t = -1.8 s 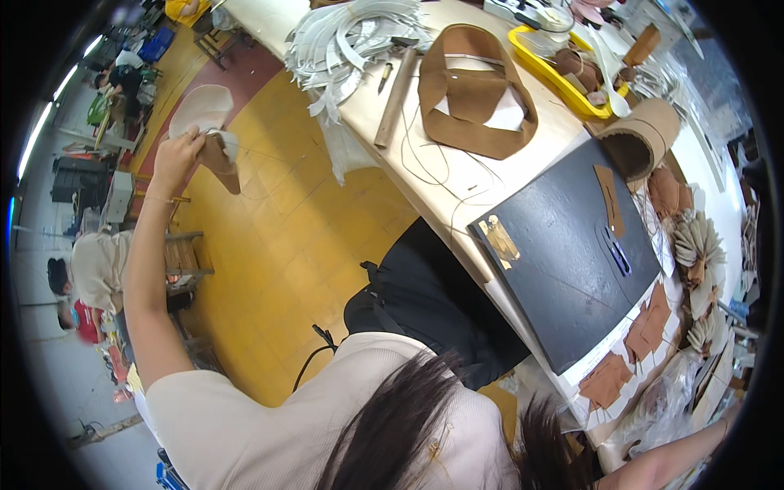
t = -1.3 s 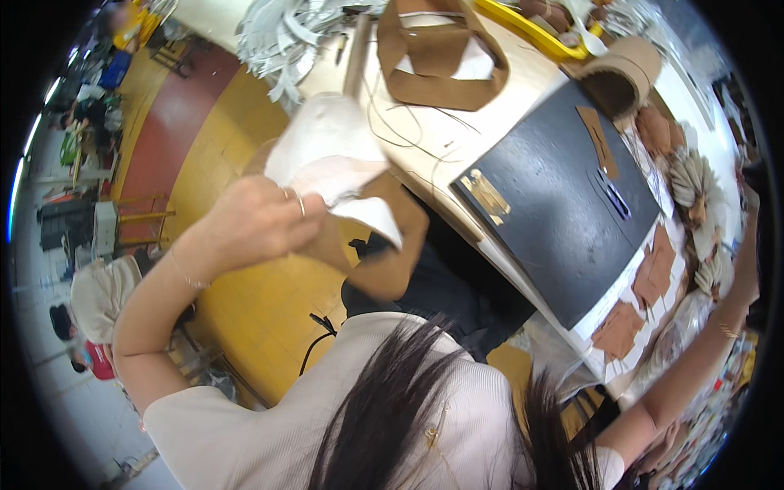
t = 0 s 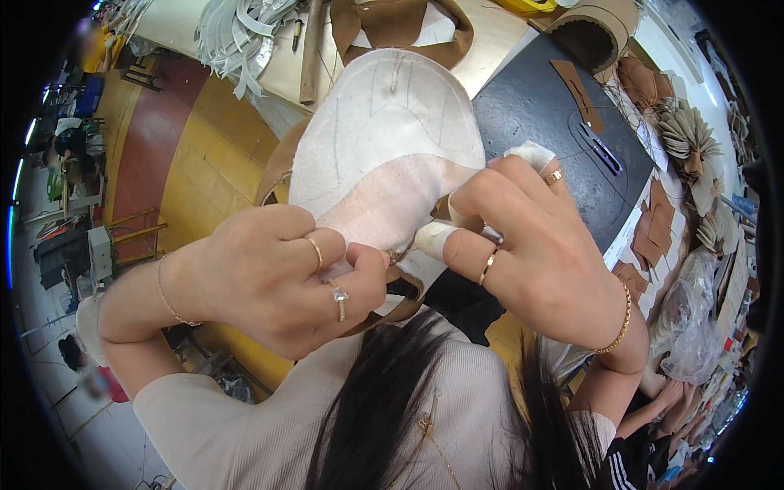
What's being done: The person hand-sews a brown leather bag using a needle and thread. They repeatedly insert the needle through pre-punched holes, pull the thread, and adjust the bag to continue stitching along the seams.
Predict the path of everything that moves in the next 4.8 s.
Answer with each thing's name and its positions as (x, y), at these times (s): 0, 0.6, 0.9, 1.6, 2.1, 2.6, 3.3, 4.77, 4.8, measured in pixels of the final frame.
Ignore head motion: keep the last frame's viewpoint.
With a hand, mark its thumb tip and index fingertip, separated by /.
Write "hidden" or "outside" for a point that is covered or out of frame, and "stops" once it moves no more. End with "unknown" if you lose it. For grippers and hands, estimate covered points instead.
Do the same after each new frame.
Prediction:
brown leather piece with white lining and slotted strap: (374, 178) (393, 205) (477, 171) (521, 166) (528, 174) (531, 174) (534, 168) (435, 61) (435, 60)
left hand: (346, 278)/(354, 263) (446, 152)/(410, 142) (473, 89)/(459, 68) (517, 123)/(516, 116) (522, 118)/(518, 113) (520, 140)/(524, 131) (536, 154)/(542, 135) (505, 103)/(499, 64) (501, 97)/(494, 59)
right hand: (470, 265)/(452, 239) (445, 188)/(439, 148) (497, 155)/(481, 125) (520, 176)/(535, 156) (534, 175)/(539, 160) (529, 183)/(538, 165) (546, 201)/(558, 156) (508, 118)/(534, 102) (499, 117)/(524, 96)

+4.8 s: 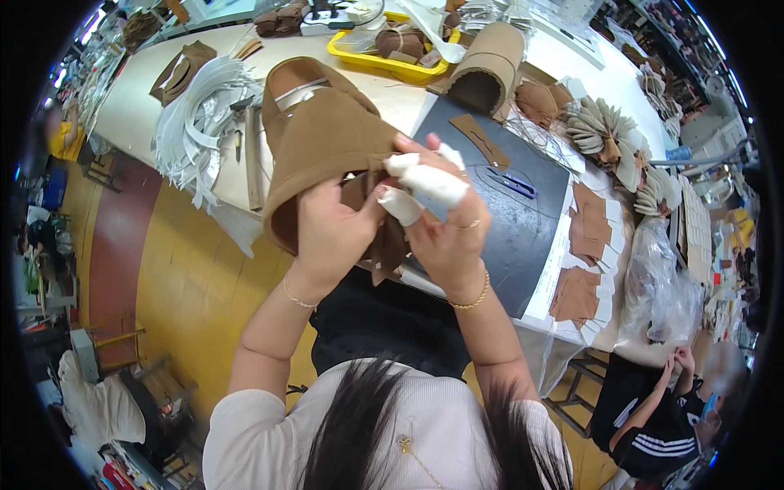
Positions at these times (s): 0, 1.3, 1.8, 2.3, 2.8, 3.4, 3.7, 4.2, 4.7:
brown leather piece with white lining and slotted strap: (337, 165) (105, 258) (254, 153) (340, 199) (360, 245) (455, 206) (444, 208) (431, 243) (421, 223)
sewing needle with brown thread: hidden hidden (291, 189) hidden hidden (437, 131) (496, 133) (519, 120) (558, 103)
left hand: (392, 178)/(381, 149) (108, 232)/(101, 238) (273, 158)/(257, 145) (396, 241)/(389, 208) (396, 302)/(397, 262) (387, 225)/(391, 225) (453, 131)/(445, 148) (406, 180)/(398, 199) (406, 215)/(412, 183)
right hand: (393, 194)/(402, 175) (666, 188)/(671, 176) (317, 189)/(309, 182) (526, 185)/(471, 200) (459, 204)/(432, 226) (465, 133)/(449, 124) (538, 139)/(513, 120) (562, 131)/(536, 119) (606, 144)/(579, 118)

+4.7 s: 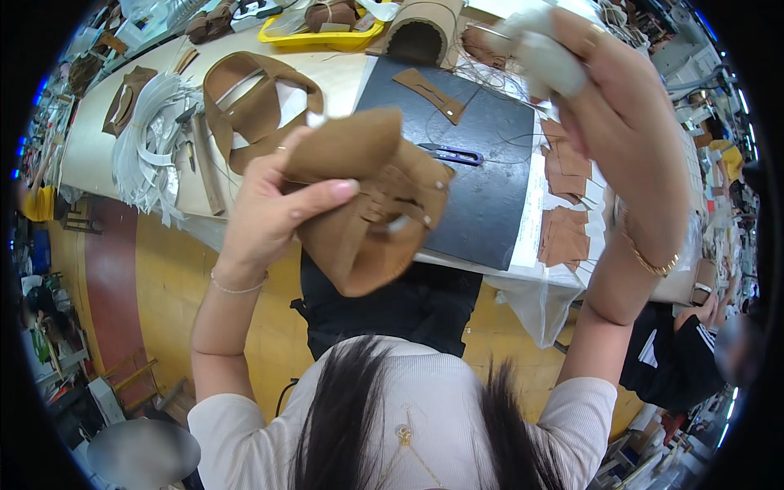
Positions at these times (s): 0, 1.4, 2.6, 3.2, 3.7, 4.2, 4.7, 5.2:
brown leather piece with white lining and slotted strap: (368, 196) (338, 206) (363, 206) (370, 206) (361, 202) (367, 192) (378, 204) (401, 216)
sewing needle with brown thread: (490, 32) (354, 207) (416, 234) (413, 237) (396, 213) (410, 201) (423, 228) (447, 270)
left hand: (348, 191)/(350, 155) (329, 189)/(337, 175) (387, 213)/(393, 207) (393, 228)/(392, 216) (369, 205)/(364, 195) (392, 182)/(364, 191) (406, 204)/(402, 196) (433, 259)/(433, 247)
right hand: (558, 67)/(520, 43) (396, 217)/(377, 200) (439, 269)/(441, 249) (439, 266)/(440, 252) (416, 229)/(407, 227) (434, 206)/(414, 208) (435, 247)/(424, 232) (453, 303)/(451, 271)

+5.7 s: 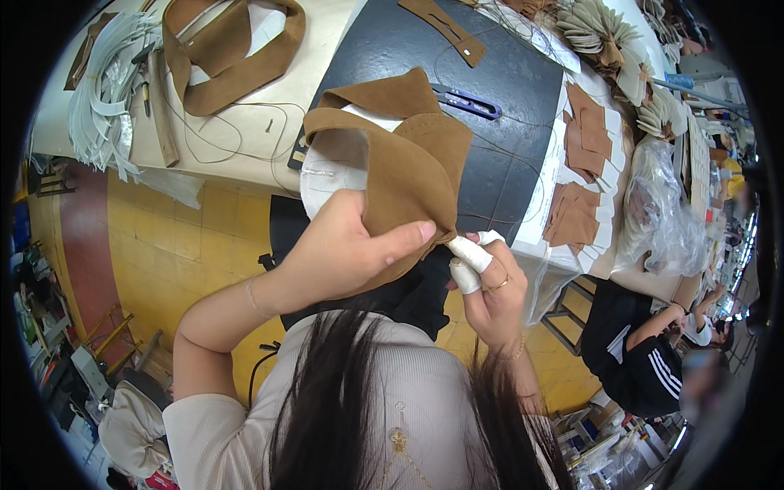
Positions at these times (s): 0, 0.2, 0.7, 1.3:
brown leather piece with white lining and slotted strap: (392, 171) (389, 169) (350, 169) (338, 145)
sewing needle with brown thread: (447, 241) (435, 231) (394, 198) hidden
left hand: (429, 235)/(428, 219) (430, 245)/(424, 218) (368, 208)/(354, 175) (330, 195)/(304, 175)
right hand: (450, 271)/(453, 247) (448, 268)/(449, 239) (411, 212)/(416, 188) (418, 206)/(417, 171)

